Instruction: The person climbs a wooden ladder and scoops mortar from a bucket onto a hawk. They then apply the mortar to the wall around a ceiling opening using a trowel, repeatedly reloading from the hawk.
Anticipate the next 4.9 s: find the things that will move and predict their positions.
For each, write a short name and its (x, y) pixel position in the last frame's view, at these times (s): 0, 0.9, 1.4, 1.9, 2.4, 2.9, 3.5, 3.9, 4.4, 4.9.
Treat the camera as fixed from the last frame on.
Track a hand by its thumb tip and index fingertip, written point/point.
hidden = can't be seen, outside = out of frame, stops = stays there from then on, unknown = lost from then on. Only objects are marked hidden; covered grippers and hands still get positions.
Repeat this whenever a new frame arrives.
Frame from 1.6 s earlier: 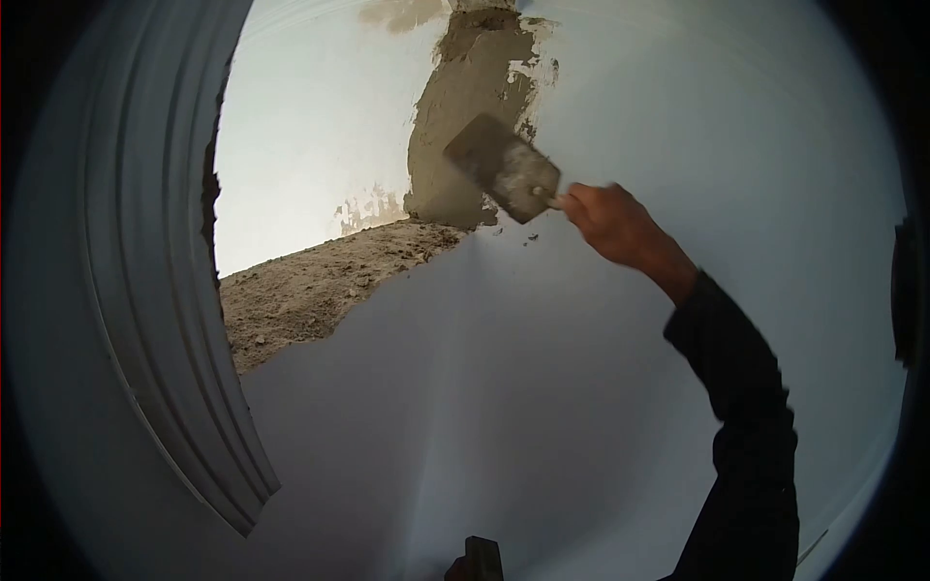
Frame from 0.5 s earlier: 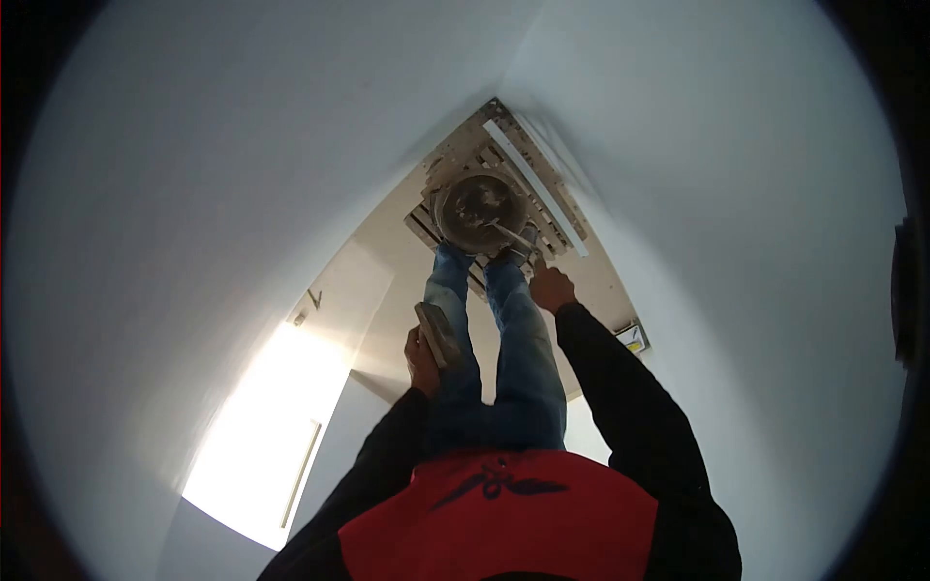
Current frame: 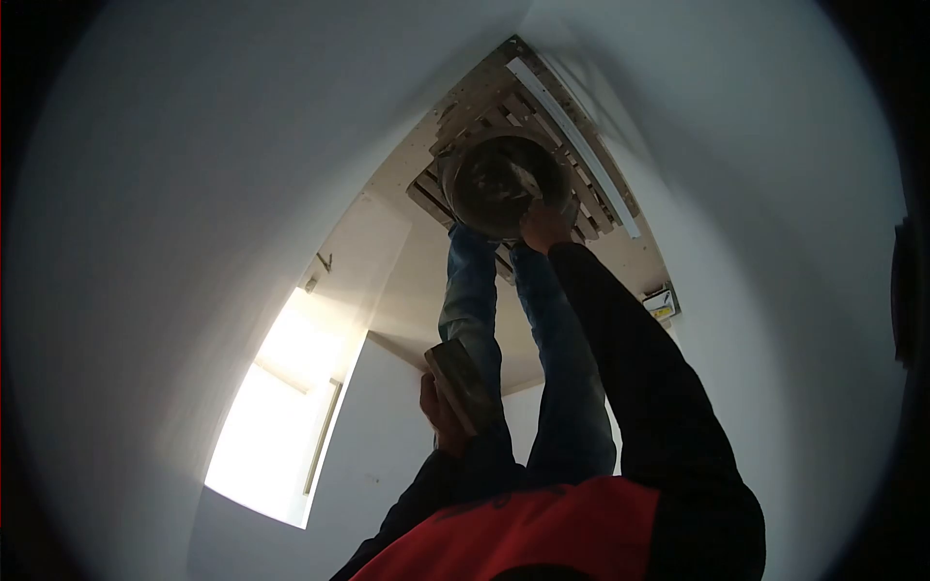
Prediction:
metal trowel with wooden handle: (526, 182) (510, 207) (587, 308) outside hidden hidden outside (760, 567) hidden hidden
rectangular wooden mortar hawk: (461, 386) (466, 380) (470, 350) outside hidden hidden hidden hidden hidden hidden
left hand: (471, 383)/(455, 369) (473, 380)/(459, 363) (485, 368)/(483, 333) outside unknown
right hand: (520, 223)/(530, 218) (536, 238)/(536, 245) (629, 381)/(629, 352) outside unknown

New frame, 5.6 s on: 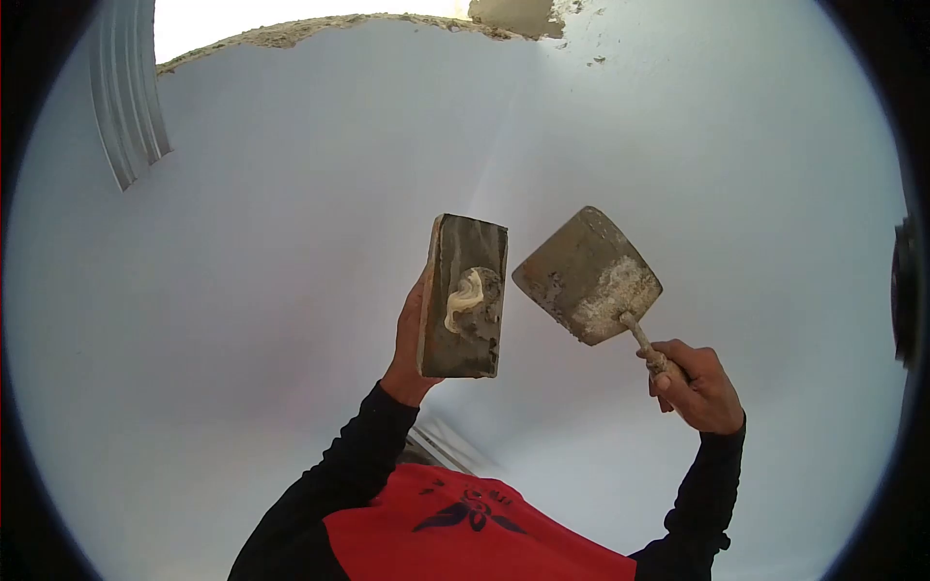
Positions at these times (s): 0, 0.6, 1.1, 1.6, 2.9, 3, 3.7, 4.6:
metal trowel with wooden handle: (596, 283) (607, 278) (667, 122) outside outside outside outside outside
rectangular wooden mortar hawk: (465, 296) (480, 290) (487, 293) (460, 349) (442, 361) stops
left hand: (427, 278)/(460, 260) (451, 256)/(479, 247) (456, 254)/(488, 246) (449, 336)/(463, 325) (430, 345)/(449, 342) (428, 345)/(445, 340) (431, 343)/(453, 342) (433, 349)/(455, 347)
right hand: (654, 377)/(646, 361) (635, 379)/(650, 345) (667, 228)/(695, 210) outside outside outside outside outside

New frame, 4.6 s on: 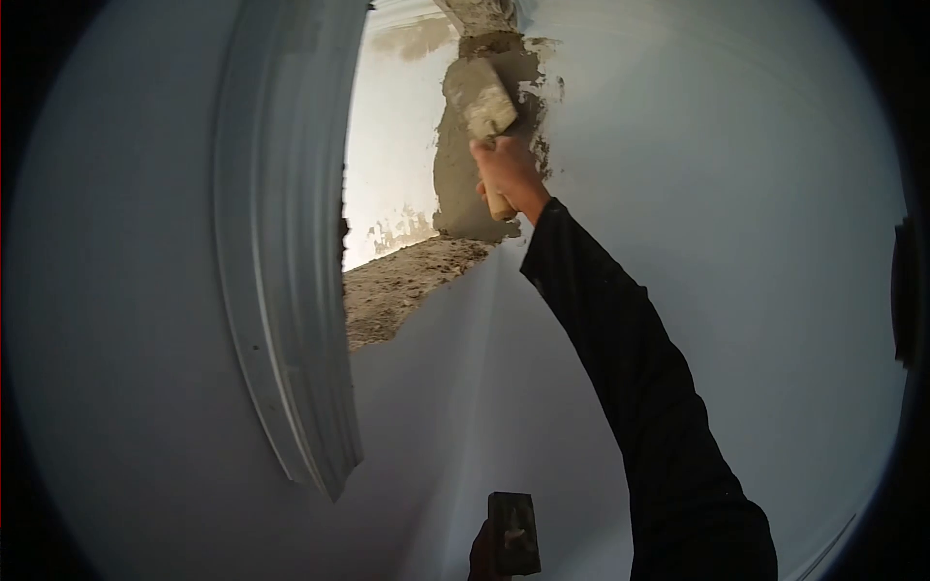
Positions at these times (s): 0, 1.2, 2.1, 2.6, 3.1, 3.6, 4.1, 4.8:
metal trowel with wooden handle: (484, 106) (572, 107) (617, 134) (619, 429) (620, 425) (666, 353) (558, 96) (528, 91)
rectangular wooden mortar hawk: (513, 533) (515, 534) (510, 521) (499, 474) (548, 456) (541, 523) (505, 541) (482, 568)
left hand: (496, 527)/(515, 518) (491, 523)/(514, 517) (494, 515)/(505, 501) (473, 470)/(491, 444) (522, 444)/(535, 422) (513, 506)/(535, 496) (502, 536)/(501, 523) (474, 571)/(475, 546)
right hand: (475, 144)/(487, 158) (544, 141)/(544, 161) (630, 185)/(622, 200) (682, 459)/(675, 462) (689, 465)/(686, 457) (669, 447)/(668, 446) (547, 132)/(544, 153) (502, 117)/(503, 135)

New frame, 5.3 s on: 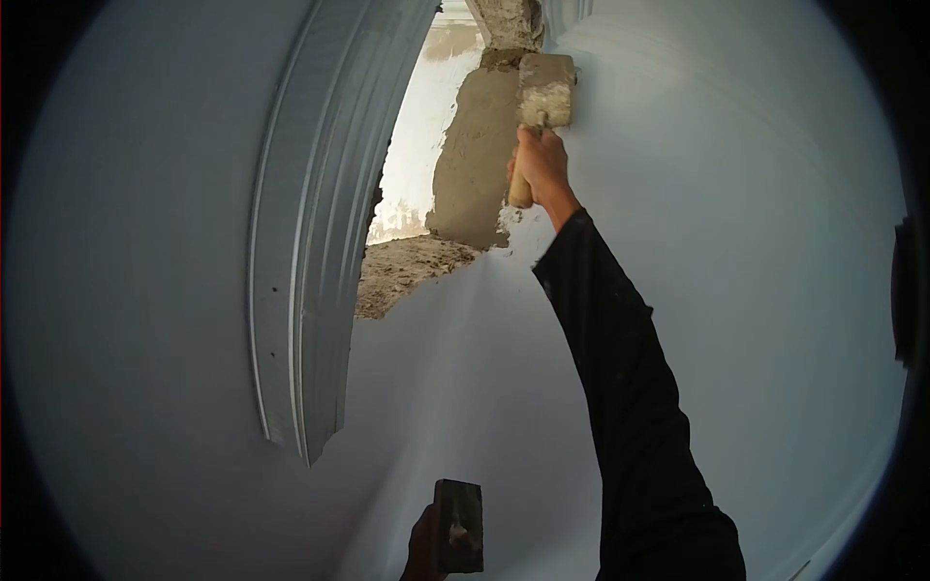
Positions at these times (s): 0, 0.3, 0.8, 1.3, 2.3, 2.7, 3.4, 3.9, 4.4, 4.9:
metal trowel with wooden handle: (545, 97) (542, 95) (545, 94) (596, 147) (542, 461) (575, 235) (447, 78) (445, 81) (500, 85) (437, 84)
rectangular wooden mortar hawk: (459, 526) (460, 528) (455, 531) (442, 532) (441, 486) (402, 492) (340, 535) (341, 537) (329, 532) (332, 537)
left hand: (438, 513)/(455, 505) (441, 514)/(458, 506) (436, 518)/(454, 511) (432, 521)/(441, 515) (423, 458)/(447, 450) (383, 468)/(406, 463) (322, 523)/(338, 510) (321, 520)/(341, 517) (309, 519)/(328, 516) (313, 524)/(335, 524)
right hand: (523, 126)/(524, 140) (518, 119)/(519, 132) (527, 119)/(525, 134) (600, 205)/(594, 220) (597, 522)/(605, 504) (572, 348)/(570, 359) (416, 109)/(419, 119) (416, 110)/(420, 121) (450, 113)/(452, 120) (410, 120)/(416, 130)

